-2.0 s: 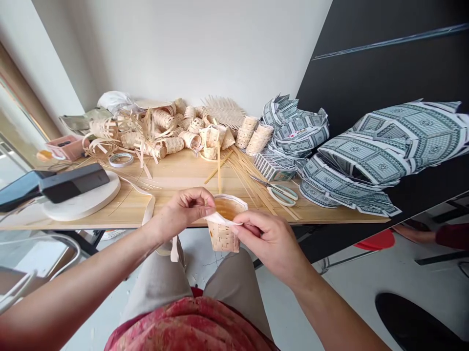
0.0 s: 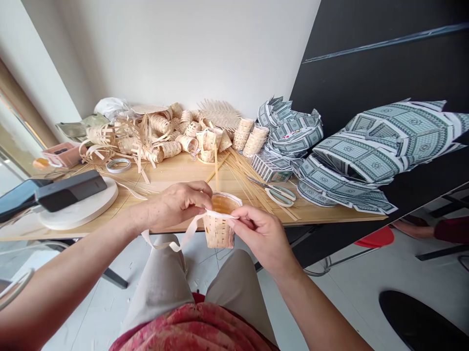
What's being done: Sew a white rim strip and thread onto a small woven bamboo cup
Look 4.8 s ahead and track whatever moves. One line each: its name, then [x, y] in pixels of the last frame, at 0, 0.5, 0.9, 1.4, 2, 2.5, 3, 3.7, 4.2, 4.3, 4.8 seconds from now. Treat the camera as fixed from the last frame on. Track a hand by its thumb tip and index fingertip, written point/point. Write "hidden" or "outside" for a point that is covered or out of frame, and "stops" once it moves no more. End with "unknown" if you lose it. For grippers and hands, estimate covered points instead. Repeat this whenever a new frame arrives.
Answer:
small woven bamboo cup: [221, 220] [208, 199] [209, 193] [211, 194] [212, 191] [212, 192] [213, 193] [213, 190] [209, 195] [207, 196] [205, 199]
white rim strip: [188, 234] [187, 223] [190, 218] [192, 219] [192, 220] [192, 220] [192, 222] [188, 226] [148, 208] [145, 211] [171, 262]
left hand: [208, 210]/[212, 218] [193, 198]/[203, 203] [197, 199]/[207, 201] [199, 200]/[207, 204] [209, 201]/[212, 204] [209, 201]/[207, 207] [215, 204]/[213, 208] [206, 204]/[213, 205] [202, 222]/[204, 224] [201, 224]/[200, 227] [198, 227]/[200, 230]
right hand: [231, 219]/[233, 227] [214, 205]/[214, 211] [215, 204]/[209, 198] [215, 204]/[213, 210] [214, 205]/[212, 209] [217, 204]/[215, 209] [216, 206]/[215, 213] [250, 200]/[237, 193] [235, 205]/[230, 219] [234, 206]/[230, 220] [228, 211]/[229, 226]

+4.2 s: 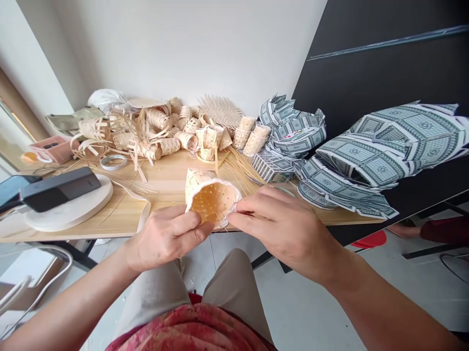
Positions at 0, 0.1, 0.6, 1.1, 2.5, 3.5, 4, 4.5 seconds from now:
small woven bamboo cup: [212, 198] [210, 199] [207, 203] [214, 213] [198, 187] [192, 179] [165, 173] [179, 186]
white rim strip: [145, 213] [141, 216] [170, 273] hidden [175, 242] [181, 234] [164, 235] [160, 238]
needle with dark thread: [236, 211] [235, 212] hidden hidden [206, 205] [222, 211] [229, 220] [232, 226]
right hand: [242, 211]/[234, 225] [241, 212]/[235, 226] [235, 218]/[233, 233] [228, 224]/[230, 239] [218, 201]/[211, 210] [242, 221]/[232, 222] unknown

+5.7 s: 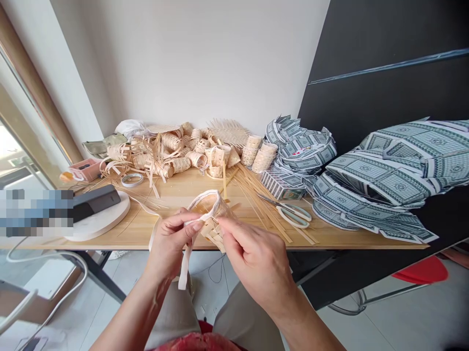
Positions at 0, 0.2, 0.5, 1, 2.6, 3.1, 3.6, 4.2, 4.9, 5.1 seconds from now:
small woven bamboo cup: [210, 216] [210, 217] [202, 208] [200, 205] [206, 240] [206, 244] [208, 215] [207, 221] [214, 226] [219, 239]
white rim strip: [185, 264] [185, 266] [186, 267] [156, 238] [170, 271] [170, 268] [181, 266] [179, 280] [183, 272] [188, 275]
needle with dark thread: [216, 220] [217, 221] [219, 222] [224, 237] [271, 209] [309, 215] [283, 230] [213, 271] [214, 270] hidden
left hand: [202, 222]/[202, 219] [203, 222]/[204, 219] [205, 227]/[209, 220] [203, 229]/[213, 225] [206, 234]/[206, 231] [204, 236]/[205, 233] [199, 236]/[207, 236] [199, 248]/[204, 249] [210, 248]/[221, 249] [216, 251]/[224, 255]
right hand: [230, 227]/[213, 224] [230, 226]/[213, 223] [232, 227]/[220, 233] [230, 232]/[226, 240] [375, 170]/[385, 172] [425, 206]/[437, 203] unknown

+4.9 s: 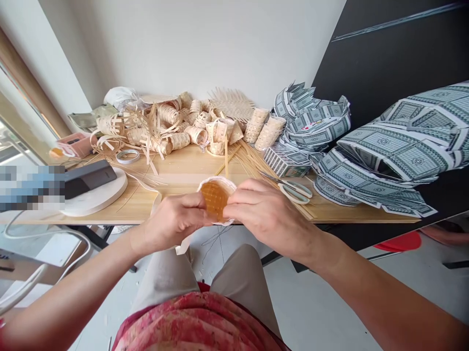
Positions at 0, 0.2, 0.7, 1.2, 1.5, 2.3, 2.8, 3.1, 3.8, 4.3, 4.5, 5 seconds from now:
small woven bamboo cup: [216, 200] [221, 213] [223, 215] [222, 219] [221, 216] [217, 192] [221, 183] [213, 175] [215, 187] [212, 190] [207, 181] [176, 163]
white rim strip: [184, 245] [189, 247] [193, 240] [190, 245] [188, 240] [191, 234] [200, 226] [196, 223] [192, 233] [187, 234] [190, 231] [176, 224]
needle with dark thread: [216, 242] hidden hidden hidden hidden hidden [237, 196] [246, 203] [223, 204] [216, 208] [223, 205] [240, 207]
left hand: [212, 221]/[223, 222] [218, 224]/[226, 228] [224, 222]/[228, 227] [220, 224]/[223, 229] [220, 221]/[221, 224] [211, 207]/[220, 206] [213, 199]/[228, 200] [207, 191]/[217, 193] [211, 195]/[219, 193] [209, 198]/[216, 197] [204, 194]/[212, 192] [182, 180]/[189, 177]
right hand: [226, 208]/[229, 221] [227, 212]/[229, 222] [228, 213]/[228, 229] [223, 217]/[229, 221] [224, 209]/[225, 221] [224, 200]/[225, 208] [244, 196]/[241, 191] [269, 212]/[263, 210] [239, 207]/[230, 209] [209, 242]/[197, 252] [234, 222]/[226, 226] [342, 239]/[336, 240]

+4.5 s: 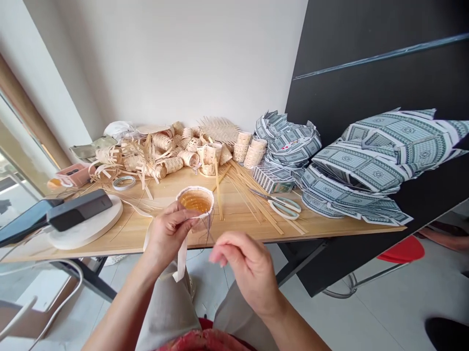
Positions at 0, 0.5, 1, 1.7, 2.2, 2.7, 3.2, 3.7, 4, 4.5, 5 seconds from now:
small woven bamboo cup: [196, 207] [168, 191] [172, 200] [203, 215] [203, 216] [202, 209] [200, 206] [208, 208] [208, 215] [210, 212] [215, 216]
white rim strip: [182, 258] [169, 251] [165, 254] [179, 272] [181, 269] [147, 245] [148, 243] [149, 238] [150, 239] [180, 266] [186, 262]
needle with dark thread: [210, 230] [234, 229] [227, 227] [207, 220] [208, 220] [214, 232] [216, 239] [216, 224] [216, 226] [215, 226] [235, 220]
left hand: [194, 219]/[202, 217] [174, 207]/[180, 203] [171, 208]/[173, 206] [197, 220]/[196, 219] [199, 221]/[199, 219] [205, 230]/[213, 229] [204, 228]/[211, 226] [207, 231]/[213, 228] [210, 237]/[214, 237] [206, 234]/[211, 234] [210, 231]/[217, 235]
right hand: [221, 247]/[213, 252] [331, 257]/[327, 258] unknown

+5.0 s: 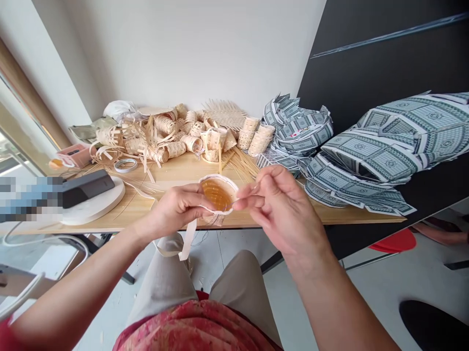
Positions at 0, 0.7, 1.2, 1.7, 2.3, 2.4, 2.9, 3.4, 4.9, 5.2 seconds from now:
small woven bamboo cup: [218, 196] [210, 218] [210, 222] [209, 217] [225, 228] [228, 224] [229, 223] [229, 224] [233, 214] [229, 218]
white rim strip: [188, 238] [175, 240] [175, 240] [177, 238] [192, 251] [189, 256] [185, 240] [178, 244] [183, 239] [183, 241]
needle with dark thread: [239, 199] [284, 204] [299, 206] [304, 212] hidden hidden hidden hidden hidden hidden
left hand: [213, 210]/[219, 214] [208, 208]/[209, 212] [208, 214]/[210, 214] [208, 213]/[210, 211] [222, 223]/[226, 211] [215, 221]/[222, 204] [206, 219]/[205, 206] [218, 205]/[209, 200] [219, 209]/[221, 209] [220, 212]/[218, 211]

